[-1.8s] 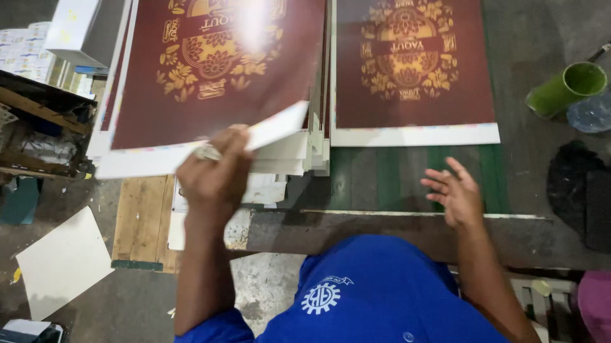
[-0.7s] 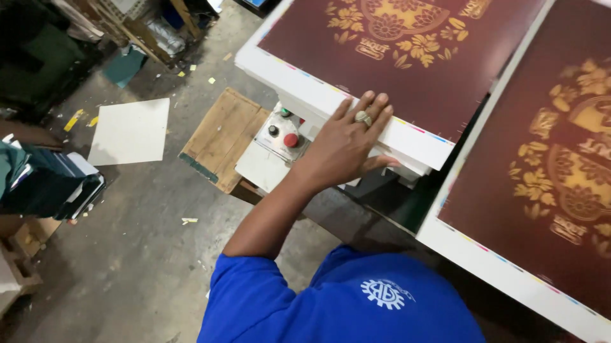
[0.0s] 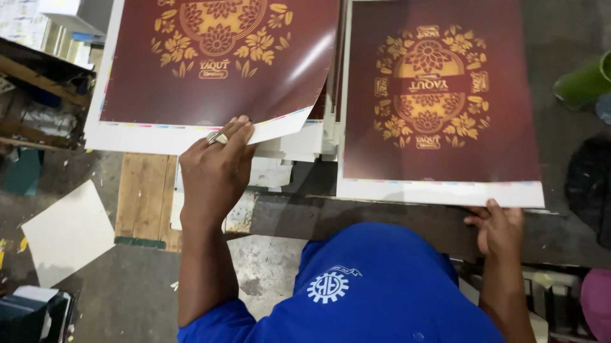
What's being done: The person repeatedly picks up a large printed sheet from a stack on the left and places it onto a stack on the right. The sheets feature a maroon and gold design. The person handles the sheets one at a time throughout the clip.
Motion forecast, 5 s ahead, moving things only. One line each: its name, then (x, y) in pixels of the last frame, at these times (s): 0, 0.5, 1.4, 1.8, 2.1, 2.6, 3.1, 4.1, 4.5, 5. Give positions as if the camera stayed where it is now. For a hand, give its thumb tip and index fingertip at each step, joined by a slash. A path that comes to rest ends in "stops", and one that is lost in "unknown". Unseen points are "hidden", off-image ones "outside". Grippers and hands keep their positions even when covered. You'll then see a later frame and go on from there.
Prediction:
maroon and gold printed sheet: (434, 100) (428, 57) hidden hidden hidden hidden hidden hidden hidden hidden
maroon and gold printed sheet: (218, 52) (210, 43) (403, 68) (463, 88) (459, 110) (437, 83) (433, 52) hidden hidden hidden
maroon and gold printed sheet: hidden hidden (202, 40) (202, 40) (226, 43) (226, 46) (244, 75) (457, 80) (452, 109) (435, 95)
maroon and gold printed sheet: hidden hidden hidden hidden hidden hidden (113, 67) (113, 67) (218, 54) (224, 54)
left hand: (250, 142)/(249, 125) (237, 138)/(238, 126) (300, 156)/(288, 126) (288, 157)/(260, 115) (252, 129)/(252, 114) (261, 144)/(262, 125) (313, 166)/(312, 149) (292, 165)/(259, 110) (272, 147)/(263, 124) (263, 135)/(261, 123)
right hand: (489, 199)/(495, 187) (473, 170)/(483, 160) (500, 185)/(499, 177) (524, 218)/(523, 218) (515, 224)/(517, 220) (487, 174)/(491, 165) (452, 171)/(452, 154) (527, 208)/(525, 210) (512, 222)/(515, 217) (493, 185)/(494, 176)

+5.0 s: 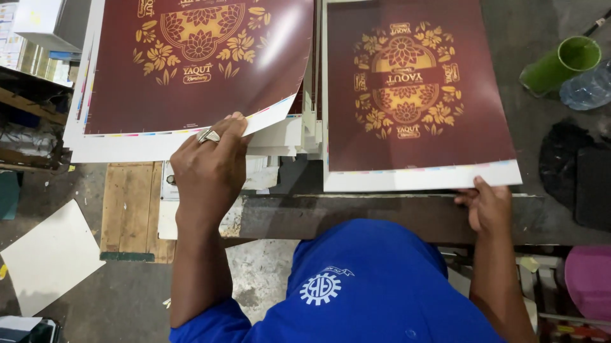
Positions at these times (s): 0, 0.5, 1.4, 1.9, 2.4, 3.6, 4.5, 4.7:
maroon and gold printed sheet: (412, 88) (400, 49) hidden hidden hidden hidden hidden hidden
maroon and gold printed sheet: (199, 52) (206, 62) (389, 78) (440, 105) (418, 98) (460, 40) hidden hidden
maroon and gold printed sheet: hidden (83, 71) (83, 71) (196, 54) (205, 63) (312, 78) (429, 106) (421, 109)
maroon and gold printed sheet: hidden hidden hidden hidden hidden (130, 67) (192, 62) (192, 58)
left hand: (245, 135)/(242, 122) (269, 157)/(268, 141) (257, 139)/(247, 121) (259, 158)/(249, 124) (256, 145)/(253, 131) (369, 216)/(357, 171) (264, 148)/(250, 125) (242, 131)/(242, 120)
right hand: (477, 177)/(478, 168) (458, 166)/(463, 153) (488, 182)/(488, 174) (507, 218)/(508, 215) (481, 194)/(483, 186) (426, 165)/(420, 146) (500, 210)/(505, 202) (489, 208)/(492, 202)

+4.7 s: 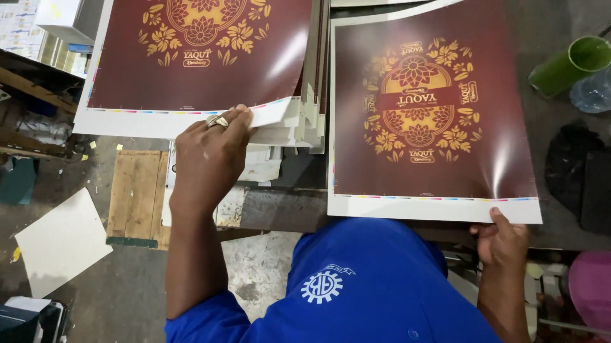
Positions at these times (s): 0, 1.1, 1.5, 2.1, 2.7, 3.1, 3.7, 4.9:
maroon and gold printed sheet: (428, 107) (429, 39) (429, 39) hidden hidden hidden hidden hidden
maroon and gold printed sheet: (199, 48) (250, 60) (308, 62) (445, 77) (421, 93) (411, 60) (445, 35) hidden
maroon and gold printed sheet: hidden (106, 68) (106, 68) (106, 68) (187, 63) (180, 66) (280, 70) (440, 103)
maroon and gold printed sheet: hidden hidden hidden hidden hidden hidden (123, 68) (198, 58)
left hand: (247, 123)/(247, 113) (342, 164)/(341, 145) (375, 218)/(367, 174) (257, 152)/(243, 113) (251, 141)/(252, 124) (238, 145)/(241, 126) (379, 178)/(379, 147) (266, 144)/(249, 114)
right hand: (493, 209)/(497, 204) (430, 162)/(426, 142) (433, 157)/(424, 140) (526, 201)/(529, 198) (490, 191)/(496, 180) (481, 145)/(482, 136) (410, 170)/(399, 151) (510, 209)/(512, 203)

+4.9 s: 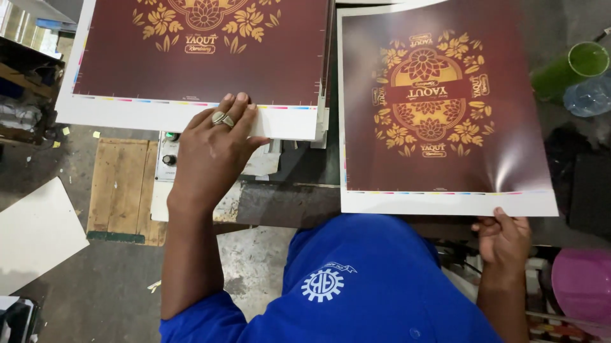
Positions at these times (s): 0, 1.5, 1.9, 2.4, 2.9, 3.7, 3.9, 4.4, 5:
maroon and gold printed sheet: (200, 43) (351, 62) (447, 66) (438, 102) (415, 79) (465, 38) (465, 38) hidden hidden
maroon and gold printed sheet: hidden (139, 42) (139, 42) (193, 46) (201, 52) (297, 61) (318, 64) (441, 67) (428, 102)
maroon and gold printed sheet: hidden hidden hidden hidden hidden (120, 45) (120, 45) (120, 45) (198, 40)
left hand: (266, 138)/(250, 106) (347, 186)/(339, 148) (295, 151)/(265, 99) (234, 121)/(231, 112) (258, 138)/(256, 126) (380, 190)/(389, 158) (373, 216)/(371, 169) (290, 143)/(269, 96) (256, 130)/(258, 116)
right hand: (498, 210)/(501, 204) (462, 160)/(458, 149) (514, 194)/(518, 189) (503, 210)/(506, 207) (476, 166)/(476, 160) (404, 179)/(391, 154) (428, 165)/(418, 155) (509, 191)/(510, 191) (491, 207)/(491, 199)

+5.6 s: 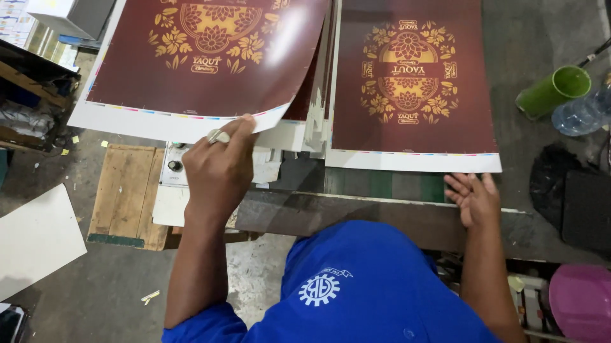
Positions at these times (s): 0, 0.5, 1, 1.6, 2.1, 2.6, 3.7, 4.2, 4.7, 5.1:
maroon and gold printed sheet: (412, 78) (443, 56) hidden hidden hidden hidden hidden hidden hidden hidden
maroon and gold printed sheet: (205, 52) (279, 67) (353, 73) (439, 98) (416, 105) (399, 76) hidden hidden hidden hidden
maroon and gold printed sheet: hidden (124, 57) (124, 57) (202, 54) (207, 59) (193, 58) (376, 75) (443, 101) (412, 106) (405, 74)
maroon and gold printed sheet: hidden hidden hidden hidden hidden hidden (174, 51) (193, 53) (193, 55) (191, 60)
left hand: (253, 133)/(253, 121) (374, 175)/(372, 156) (350, 211)/(341, 168) (255, 137)/(263, 118) (259, 159)/(267, 131) (226, 131)/(229, 117) (289, 169)/(277, 144) (247, 143)/(253, 124) (257, 170)/(261, 136) (232, 146)/(236, 127)
right hand: (472, 174)/(475, 166) (418, 176)/(408, 160) (455, 177)/(458, 162) (511, 213)/(516, 206) (483, 201)/(487, 191) (480, 176)/(482, 170) (476, 182)/(479, 172) (513, 220)/(518, 212) (479, 200)/(488, 187) (478, 166)/(486, 159)

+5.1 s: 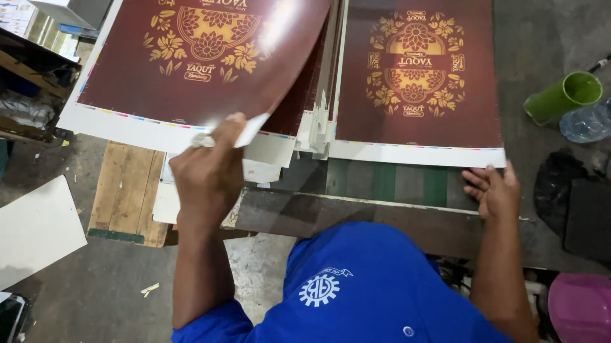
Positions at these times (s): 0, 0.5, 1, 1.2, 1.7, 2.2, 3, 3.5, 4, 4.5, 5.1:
maroon and gold printed sheet: (417, 71) (479, 48) (479, 48) (479, 48) hidden hidden hidden hidden hidden hidden hidden
maroon and gold printed sheet: (202, 52) (319, 49) (399, 49) (408, 60) (471, 102) (474, 93) (491, 12) (491, 12) (491, 12) hidden hidden
maroon and gold printed sheet: hidden outside outside outside outside outside outside (323, 62) (329, 63) (429, 89) (417, 75)
maroon and gold printed sheet: hidden hidden hidden hidden hidden hidden hidden (140, 29) (140, 29) (140, 29) (217, 8)
left hand: (241, 142)/(246, 122) (399, 163)/(404, 137) (388, 193)/(393, 167) (310, 143)/(310, 125) (272, 130)/(285, 103) (287, 152)/(290, 123) (303, 131)/(314, 116) (381, 204)/(389, 179) (265, 207)/(262, 181) (266, 148)/(250, 109) (243, 131)/(247, 111)
right hand: (489, 167)/(497, 160) (419, 178)/(412, 158) (455, 159)/(441, 155) (464, 172)/(456, 167) (518, 212)/(519, 205) (493, 196)/(495, 187) (451, 162)/(454, 147) (405, 162)/(385, 148) (418, 181)/(412, 178) (472, 211)/(475, 208) (452, 165)/(452, 161)

